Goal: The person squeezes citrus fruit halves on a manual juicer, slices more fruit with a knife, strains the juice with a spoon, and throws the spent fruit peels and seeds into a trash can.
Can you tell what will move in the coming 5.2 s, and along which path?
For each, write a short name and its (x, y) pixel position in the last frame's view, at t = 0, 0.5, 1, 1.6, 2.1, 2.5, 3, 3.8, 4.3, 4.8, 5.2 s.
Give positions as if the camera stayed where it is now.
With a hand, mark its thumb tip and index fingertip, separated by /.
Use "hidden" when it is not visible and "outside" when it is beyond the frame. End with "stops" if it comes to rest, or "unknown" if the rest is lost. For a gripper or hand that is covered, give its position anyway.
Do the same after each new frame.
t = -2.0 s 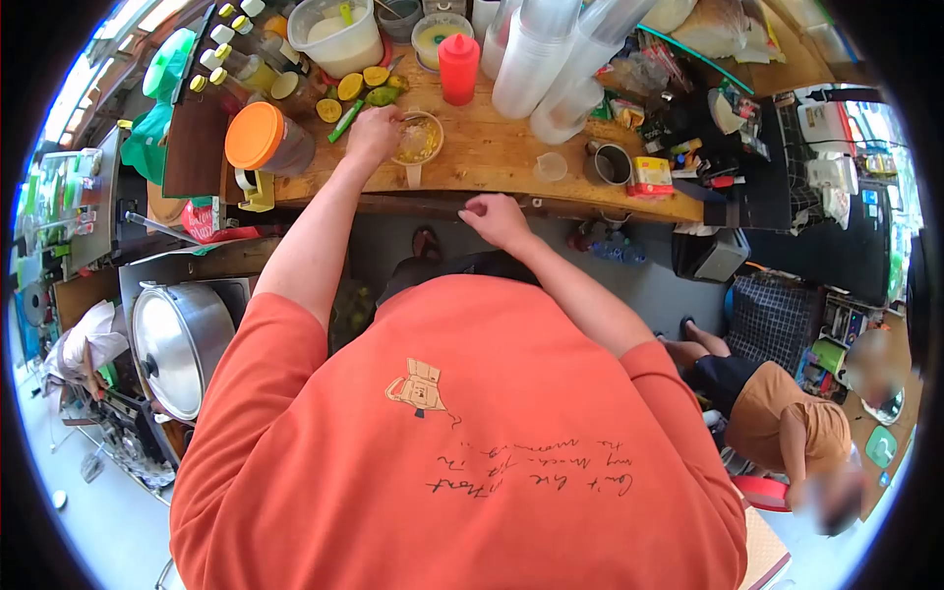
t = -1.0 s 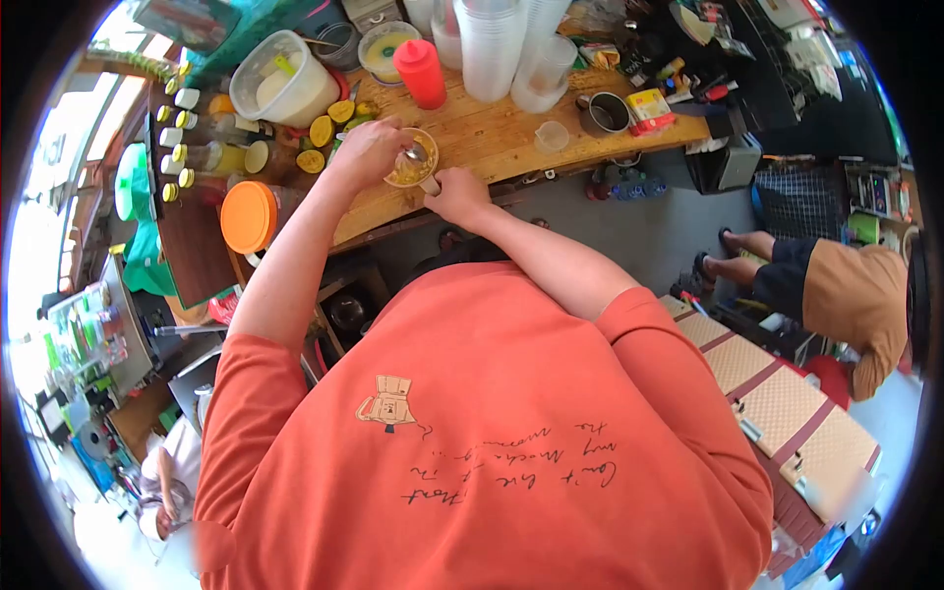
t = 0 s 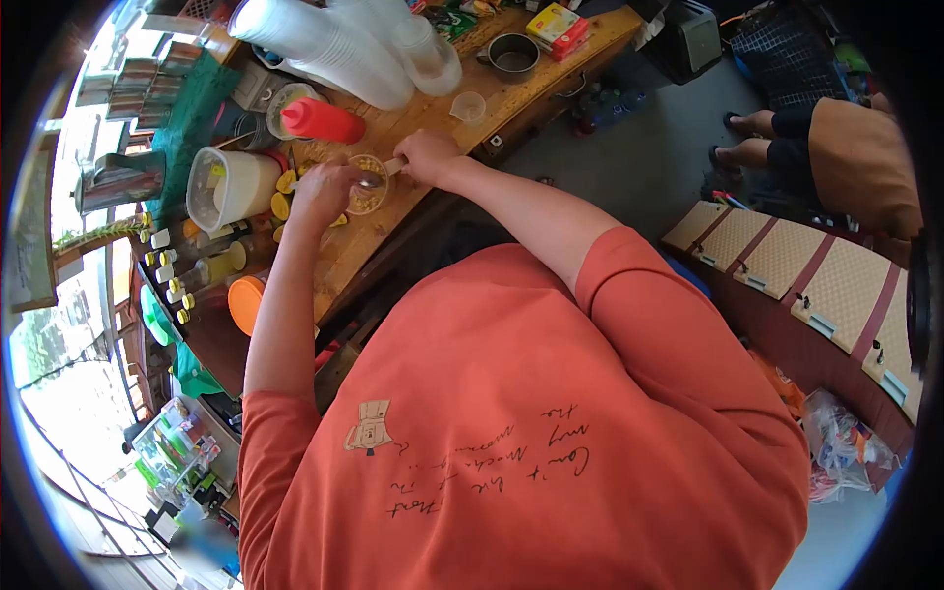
beige plastic citrus juicer strainer top: (363, 184) (362, 185) (356, 186) (358, 185) (358, 186) (353, 191) (338, 182) (314, 185) (321, 186) stops
metal spoon: (356, 180) (351, 170) (337, 171) (330, 191) (333, 219) (358, 226) (333, 219) (321, 215) (316, 213) (327, 216) (327, 222)
left hand: (351, 180)/(356, 178) (341, 173)/(353, 168) (333, 181)/(340, 172) (320, 199)/(324, 192) (334, 234)/(330, 229) (357, 234)/(356, 233) (329, 227)/(330, 223) (314, 227)/(314, 224) (319, 223)/(316, 219) (332, 235)/(324, 227) (316, 233)/(321, 228)
right hand: (407, 168)/(404, 165) (404, 166)/(403, 159) (405, 170)/(402, 157) (405, 176)/(403, 157) (404, 178)/(401, 163) (392, 182)/(398, 180) (377, 179)/(382, 177) (357, 180)/(359, 178) (364, 187)/(368, 184) stops

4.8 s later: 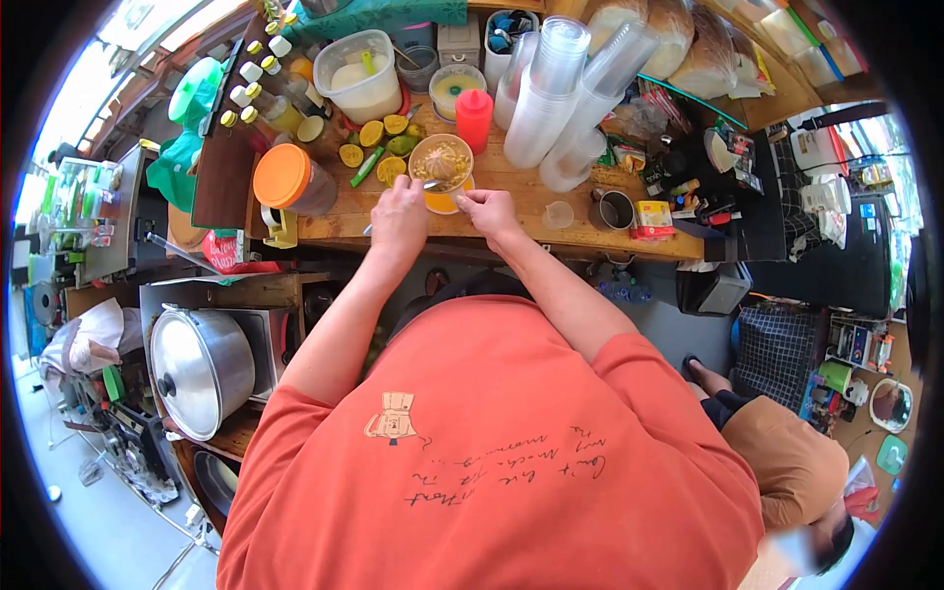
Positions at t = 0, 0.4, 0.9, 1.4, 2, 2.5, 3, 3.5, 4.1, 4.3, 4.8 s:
metal spoon: (426, 187) (420, 191) (408, 177) (410, 177) (412, 185) (413, 184) (410, 184) (416, 180) (411, 164) (407, 148) hidden
left hand: (415, 202)/(415, 192) (406, 189)/(410, 189) (391, 182)/(398, 177) (395, 180)/(403, 176) (402, 187)/(405, 186) (397, 187)/(401, 183) (395, 183)/(400, 181) (407, 184)/(413, 181) (402, 171)/(402, 168) (395, 148)/(393, 150) (425, 152)/(424, 151)

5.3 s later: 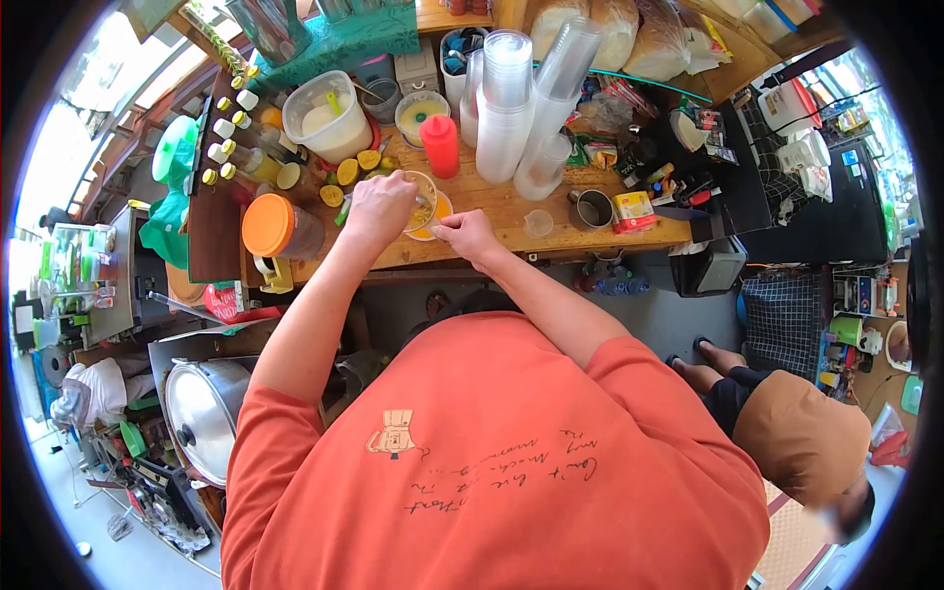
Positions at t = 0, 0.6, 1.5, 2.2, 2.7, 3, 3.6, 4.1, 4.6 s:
metal spoon: hidden (414, 196) (372, 196) (394, 203) (406, 212) (406, 212) (405, 211) (398, 212) (342, 202)
left hand: (401, 198)/(404, 196) (400, 208)/(408, 197) (362, 205)/(364, 204) (378, 212)/(378, 209) (395, 223)/(393, 222) (396, 222)/(396, 218) (401, 213)/(400, 211) (396, 213)/(396, 211) (333, 210)/(337, 203)

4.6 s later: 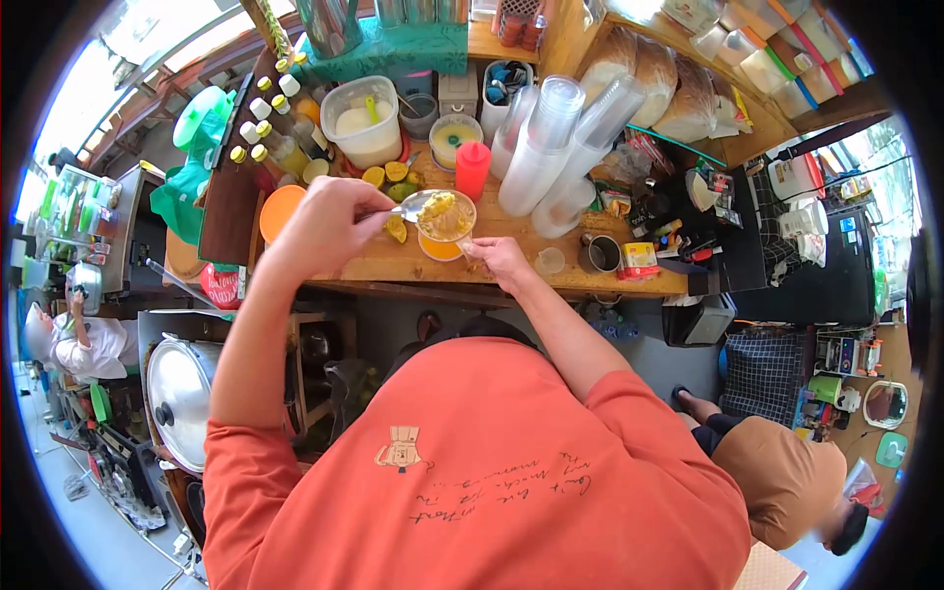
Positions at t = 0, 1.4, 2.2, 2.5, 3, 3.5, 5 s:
metal spoon: (392, 211) (347, 243) (368, 231) (370, 235) stops
left hand: (380, 217)/(384, 210) (344, 251)/(345, 251) (365, 239)/(364, 235) (392, 251)/(387, 203) (398, 228)/(420, 173) (396, 222)/(416, 186) (427, 185)/(430, 162)
right hand: (463, 246)/(463, 248) (477, 255)/(473, 251) (468, 247)/(468, 243) (468, 249)/(466, 247) (469, 267)/(466, 266) (465, 267)/(463, 264) (459, 266)/(456, 265)

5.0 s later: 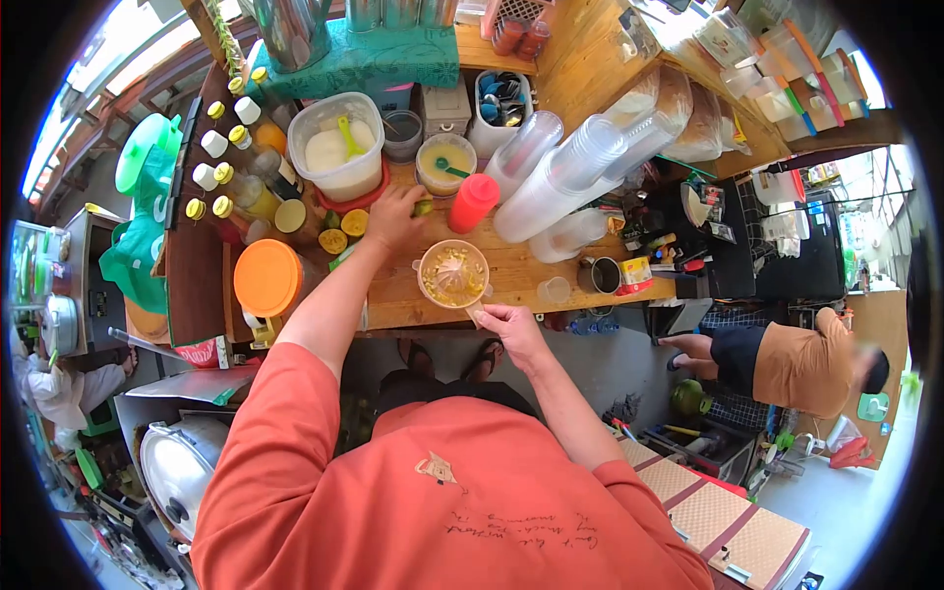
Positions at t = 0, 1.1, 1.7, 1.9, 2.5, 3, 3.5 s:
beige plastic citrus juicer strainer top: (453, 274) (449, 276) (473, 277) (547, 297) (712, 393) (698, 375) (695, 326)
bunch of squeezed citrus peels: (369, 224) (345, 226) (349, 220) (383, 241) (689, 357) (687, 324) hidden
gray trash can swing lid: (689, 316) (689, 316) (689, 316) (689, 316) (689, 316) (695, 312) (692, 282)
left hand: (420, 219)/(422, 193) (354, 215)/(341, 212) (356, 209)/(338, 197) (398, 228)/(381, 214) (704, 355)/(701, 347) (693, 324)/(691, 312) (703, 307)/(688, 301)
right hand: (476, 317)/(470, 314) (477, 315)/(470, 311) (501, 318)/(493, 314) (563, 347)/(555, 342) (702, 417)/(698, 413) (695, 391)/(692, 391) (694, 342)/(693, 342)

